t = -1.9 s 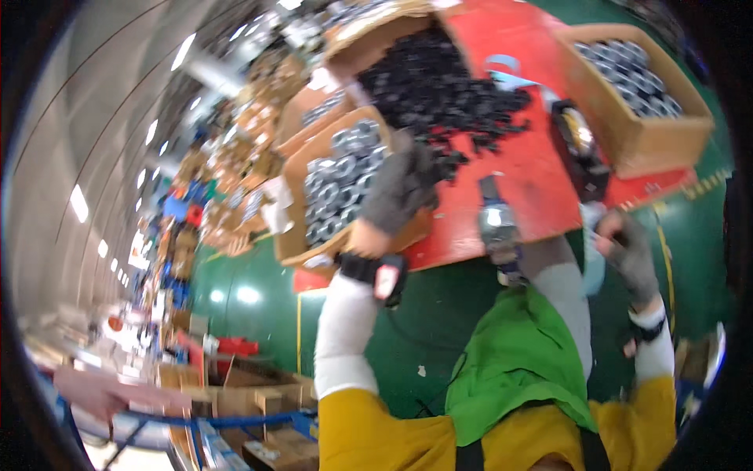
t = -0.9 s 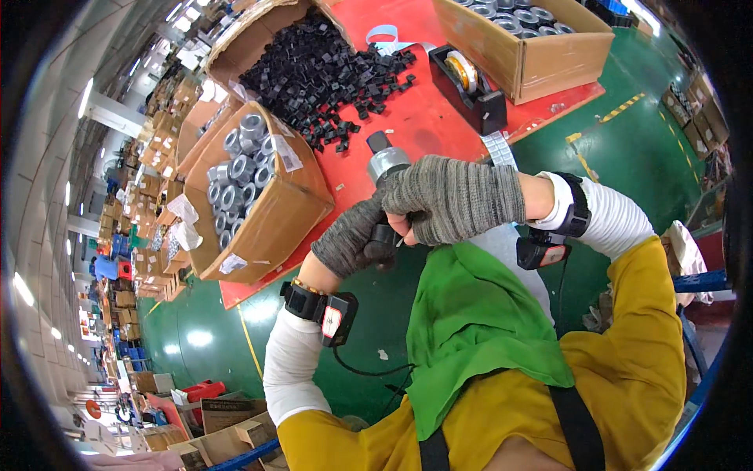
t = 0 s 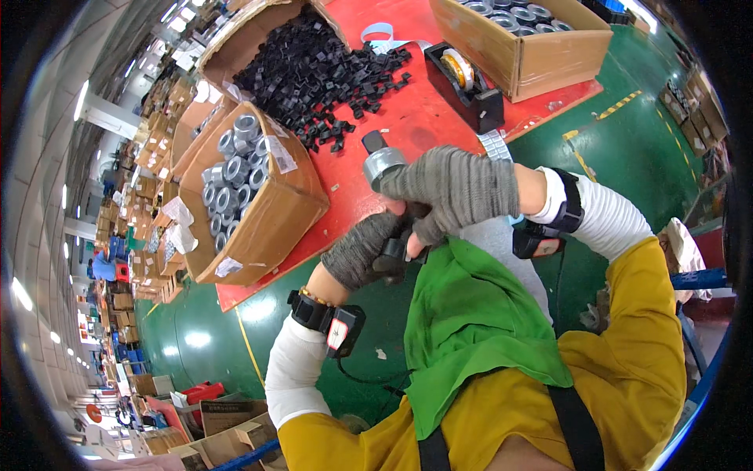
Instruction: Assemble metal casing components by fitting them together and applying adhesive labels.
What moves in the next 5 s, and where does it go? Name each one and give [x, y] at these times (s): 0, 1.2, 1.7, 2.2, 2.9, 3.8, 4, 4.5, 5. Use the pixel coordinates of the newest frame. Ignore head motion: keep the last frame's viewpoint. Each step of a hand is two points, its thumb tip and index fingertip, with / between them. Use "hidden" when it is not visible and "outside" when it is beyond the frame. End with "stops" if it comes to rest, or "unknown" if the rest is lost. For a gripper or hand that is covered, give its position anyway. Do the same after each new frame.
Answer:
black plastic clip: [393, 252] [373, 161] stops
piece of clear tape: hidden hidden hidden [533, 157] [528, 165] [407, 213] [405, 216] hidden hidden
left hand: [412, 257]/[422, 229] [333, 169]/[346, 168] [480, 163]/[500, 178] [461, 96]/[497, 113] [482, 107]/[493, 114] [295, 140]/[372, 142] [310, 150]/[375, 149] [336, 161]/[364, 142] [378, 193]/[386, 191]
right hand: [418, 246]/[411, 205] [415, 118]/[421, 125] [476, 86]/[478, 78] [553, 182]/[562, 175] [553, 202]/[562, 197] [456, 298]/[450, 279] [447, 291]/[443, 275] [452, 280]/[450, 266] [466, 264]/[462, 249]

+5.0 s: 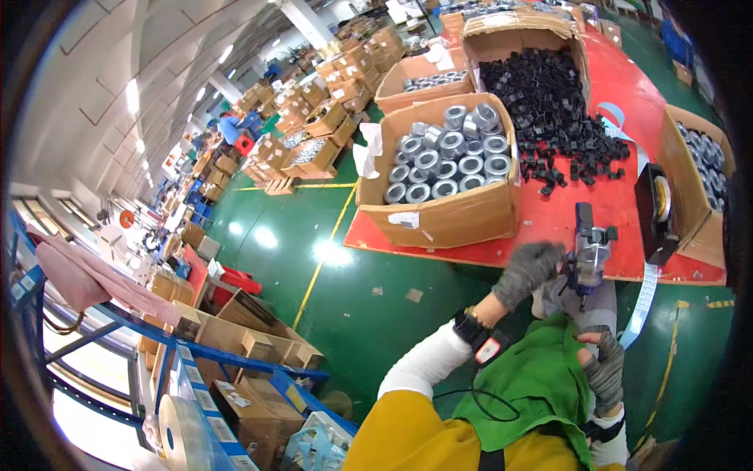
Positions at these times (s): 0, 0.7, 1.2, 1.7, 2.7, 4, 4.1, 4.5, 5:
left hand: [561, 253]/[563, 254] [569, 324]/[569, 321] [568, 320]/[564, 326] [566, 320]/[559, 327] [585, 211]/[574, 209] [569, 188]/[573, 193] [569, 190]/[573, 194] [581, 248]/[589, 221] [582, 253]/[583, 194]
right hand: [582, 353]/[586, 340] [574, 355]/[578, 346] [594, 289]/[589, 283] [603, 283]/[587, 264] [639, 271]/[622, 271] [589, 258]/[592, 252] [588, 261]/[591, 256] [583, 280]/[584, 274] [580, 282]/[589, 265]

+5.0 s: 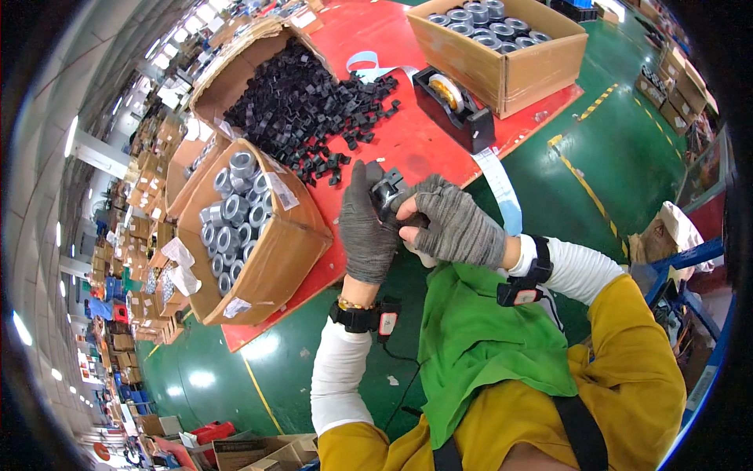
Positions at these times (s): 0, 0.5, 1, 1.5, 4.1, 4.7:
silver metal ring casing: [394, 203] [394, 203] [389, 204] [436, 178] hidden hidden
black plastic clip: [387, 190] [377, 199] [377, 202] [420, 178] hidden hidden
silver metal ring casing: hidden hidden hidden hidden [295, 193] [410, 187]
left hand: [401, 206]/[356, 161] [390, 226]/[346, 182] [390, 221]/[375, 203] [436, 208]/[414, 174] [308, 207]/[290, 188] [418, 204]/[393, 180]
right hand: [411, 238]/[407, 215] [410, 222]/[395, 225] [424, 279]/[427, 266] [446, 201]/[430, 143] unknown

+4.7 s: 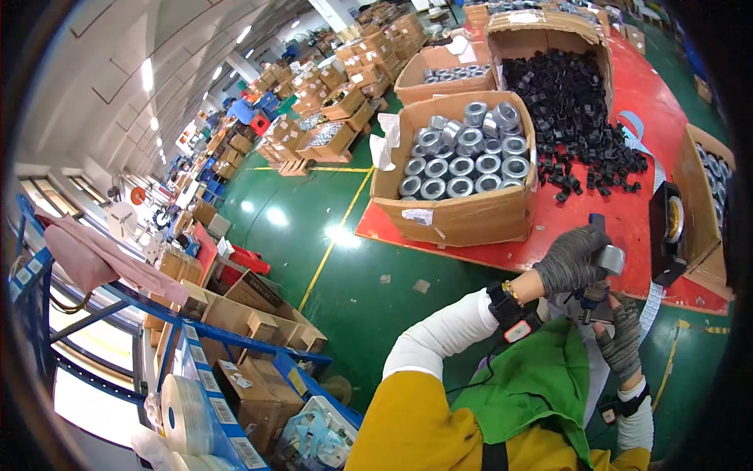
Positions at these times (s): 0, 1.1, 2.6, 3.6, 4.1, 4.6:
light blue label strip: [651, 304] [651, 304] [644, 313] [647, 298] [650, 306] [640, 317]
left hand: [601, 275]/[604, 242] [595, 273]/[592, 241] [626, 342]/[627, 334] [639, 315]/[642, 305] [639, 319]/[639, 310] [625, 328]/[628, 320]
right hand: [598, 327]/[611, 296] [585, 324]/[590, 313] [641, 345]/[648, 336] [642, 315]/[647, 310] [644, 315]/[650, 309] [638, 329]/[646, 325]

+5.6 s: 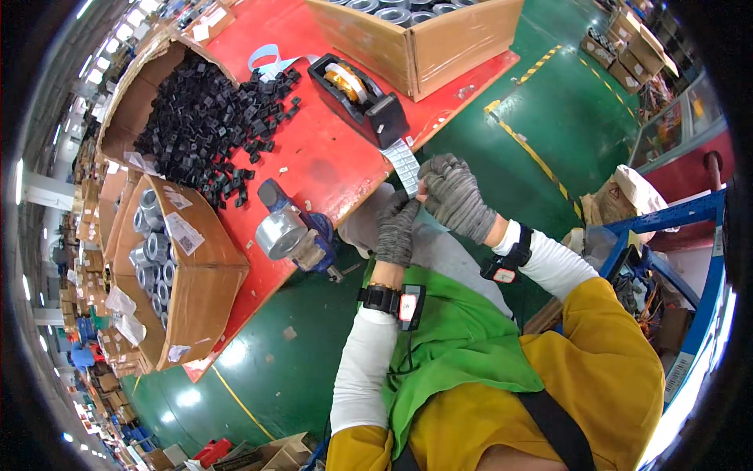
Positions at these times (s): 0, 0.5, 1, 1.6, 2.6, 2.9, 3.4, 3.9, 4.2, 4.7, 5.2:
black plastic clip: hidden hidden hidden hidden [287, 290] [286, 290] [298, 304] [266, 237] stops
light blue label strip: [407, 172] [418, 186] stops
left hand: [420, 199]/[418, 195] [283, 297]/[294, 286] [256, 194]/[253, 184] [257, 267]/[238, 235] [291, 291]/[306, 259] [298, 288]/[304, 262] [309, 281]/[310, 259] [246, 232]/[254, 228] [234, 258]/[246, 251] [383, 156]/[412, 159] [348, 119]/[390, 115]
right hand: [421, 199]/[424, 186] [441, 214]/[446, 203] [447, 200]/[450, 191] [314, 258]/[328, 247] [313, 299]/[314, 287] [306, 307]/[298, 274] [334, 317]/[315, 305] [282, 206]/[284, 200] [305, 192]/[308, 188] [373, 91]/[375, 74] [466, 188]/[477, 176]

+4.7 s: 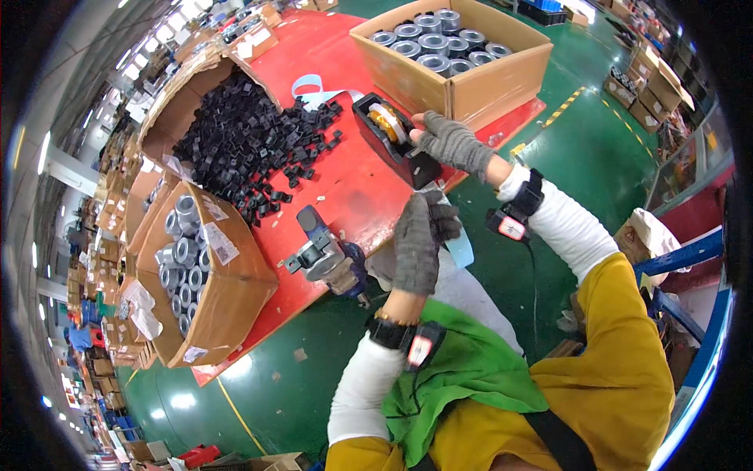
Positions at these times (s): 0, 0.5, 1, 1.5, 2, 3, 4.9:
piece of clear tape: hidden [471, 208] [466, 210] [472, 220] [441, 242] [354, 300] hidden
left hand: [423, 195]/[447, 200] [392, 157]/[429, 157] [414, 145]/[435, 151] [427, 155]/[438, 159] [431, 209]/[435, 192] [253, 258]/[296, 223] [361, 304]/[365, 315]
right hand: [417, 133]/[419, 117] [493, 230]/[504, 220] [506, 255]/[516, 245] [498, 250]/[507, 242] [480, 306]/[484, 292] [394, 349]/[392, 332] [356, 278]/[339, 273]

